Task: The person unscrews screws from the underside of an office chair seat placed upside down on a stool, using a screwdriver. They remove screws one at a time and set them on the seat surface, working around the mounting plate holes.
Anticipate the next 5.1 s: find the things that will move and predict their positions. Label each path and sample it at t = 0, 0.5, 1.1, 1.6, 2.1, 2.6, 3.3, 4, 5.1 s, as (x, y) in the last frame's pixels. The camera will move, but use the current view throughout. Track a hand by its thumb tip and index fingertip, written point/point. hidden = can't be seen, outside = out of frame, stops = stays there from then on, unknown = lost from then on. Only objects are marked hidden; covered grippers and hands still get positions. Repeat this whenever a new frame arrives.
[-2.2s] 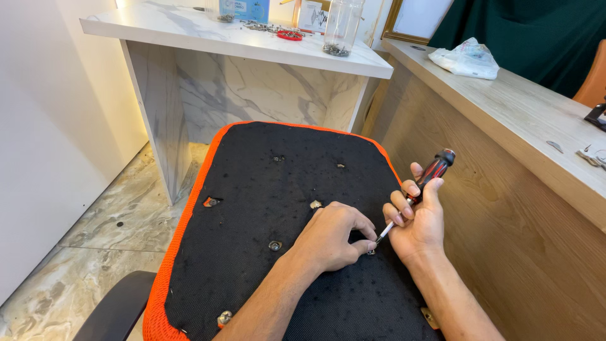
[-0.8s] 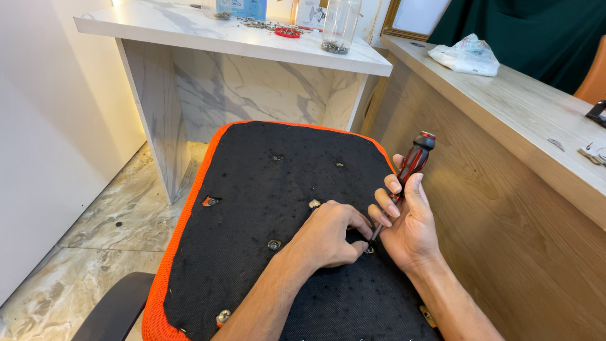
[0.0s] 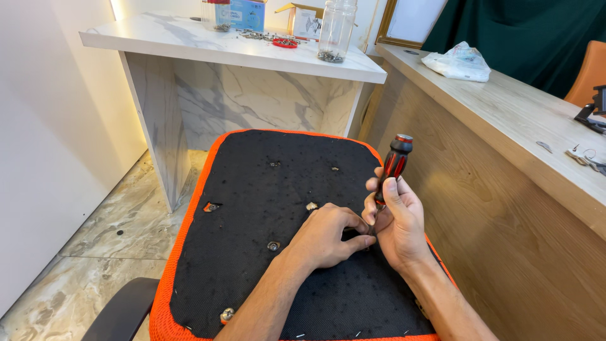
left hand: (373, 244)/(365, 237) (372, 241)/(365, 236) (356, 250)/(365, 234) (356, 239)/(359, 224) (356, 240)/(358, 227) (357, 239)/(360, 228) (359, 244)/(358, 238) (358, 238)/(357, 234) (355, 236)/(357, 229)
right hand: (393, 180)/(377, 172) (409, 174)/(382, 174) (409, 172)/(380, 171) (415, 176)/(372, 171) (418, 177)/(378, 164) (414, 177)/(381, 169) (422, 174)/(385, 169) (406, 172)/(385, 171) (413, 176)/(379, 170)

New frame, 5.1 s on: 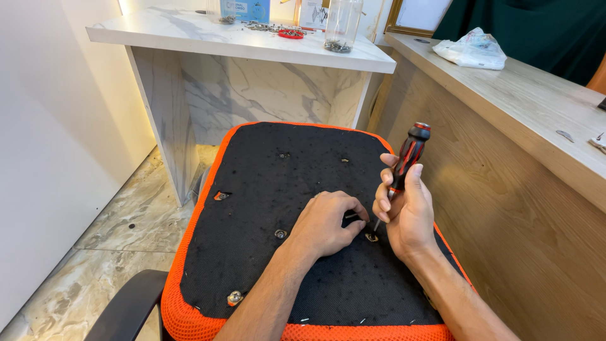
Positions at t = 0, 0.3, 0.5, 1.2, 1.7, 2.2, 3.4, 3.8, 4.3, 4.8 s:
left hand: (362, 227)/(364, 220) (362, 227)/(362, 204) (355, 227)/(346, 191) (352, 223)/(342, 199) (352, 220)/(343, 199) (345, 226)/(338, 204) (342, 222)/(336, 205) (341, 220)/(335, 201) (342, 222)/(337, 203) (343, 221)/(337, 205)

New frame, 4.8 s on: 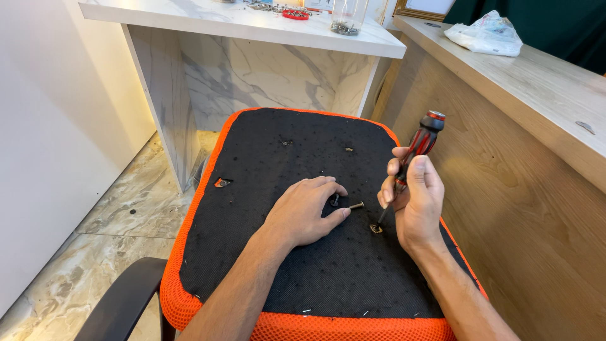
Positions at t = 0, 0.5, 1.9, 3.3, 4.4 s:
right hand: (424, 157)/(397, 153) (416, 155)/(404, 153) (416, 155)/(398, 150) (437, 156)/(401, 146) (411, 156)/(397, 155)

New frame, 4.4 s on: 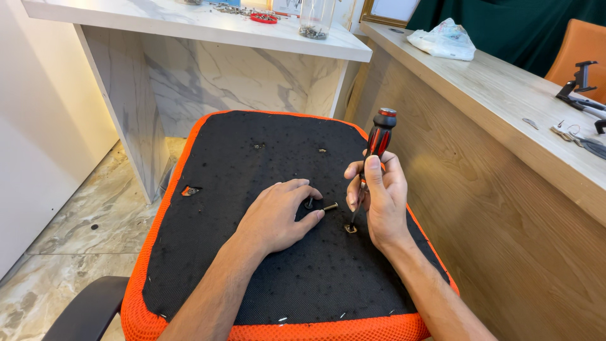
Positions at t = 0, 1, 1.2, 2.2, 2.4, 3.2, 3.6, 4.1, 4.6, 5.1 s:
red and black screwdriver: (370, 161) (376, 162) (373, 163) (378, 165) (384, 167) (375, 164) (367, 163) (382, 166) stops
left hand: (320, 216)/(316, 200) (319, 215)/(316, 200) (319, 215)/(315, 200) (318, 216)/(314, 200) (319, 215)/(314, 200) (318, 216)/(313, 200) (317, 215)/(313, 201) (316, 214)/(311, 192) (300, 242)/(263, 194) (300, 234)/(271, 196)
right hand: (377, 157)/(365, 157) (388, 153)/(361, 153) (389, 156)/(361, 155) (393, 156)/(370, 151) (392, 153)/(375, 151) (379, 154)/(369, 155) (375, 158)/(359, 154) (390, 160)/(372, 157) (396, 160)/(370, 157) (389, 157)/(369, 155)

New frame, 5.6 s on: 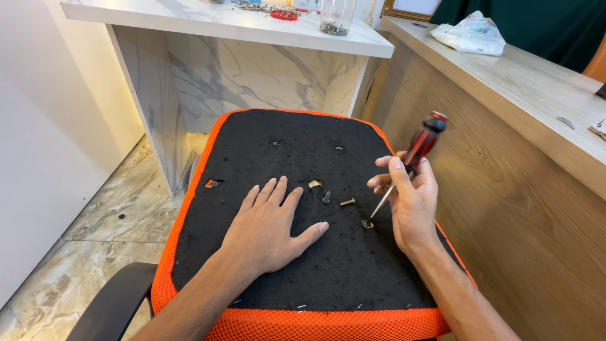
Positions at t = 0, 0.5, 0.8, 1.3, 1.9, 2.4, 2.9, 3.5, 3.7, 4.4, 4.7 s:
right hand: (399, 159)/(397, 152) (412, 155)/(396, 151) (415, 157)/(392, 149) (399, 159)/(393, 152) (421, 159)/(385, 149) (432, 157)/(393, 149) (430, 155)/(394, 149) (420, 156)/(402, 153) (440, 154)/(398, 146) (434, 149)/(410, 148) (433, 155)/(402, 150)

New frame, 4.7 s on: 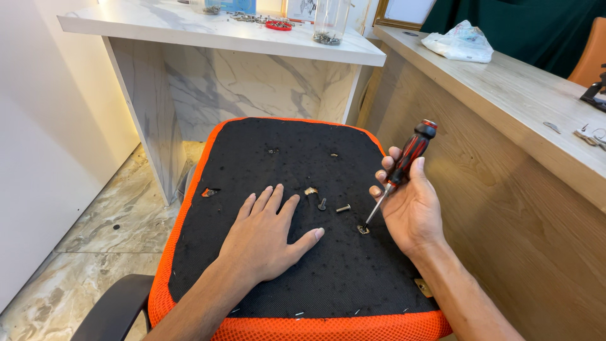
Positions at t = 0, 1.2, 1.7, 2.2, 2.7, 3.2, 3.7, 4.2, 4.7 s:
red and black screwdriver: (401, 169) (404, 173) (402, 172) (402, 173) (396, 171) (394, 170) (388, 167) (387, 163) (385, 163)
right hand: (424, 161)/(395, 156) (421, 164)/(393, 161) (425, 163)/(389, 154) (428, 164)/(393, 155) (416, 163)/(385, 155) (414, 162)/(381, 155) (404, 160)/(378, 153) (404, 156)/(377, 152) (399, 156)/(377, 148)

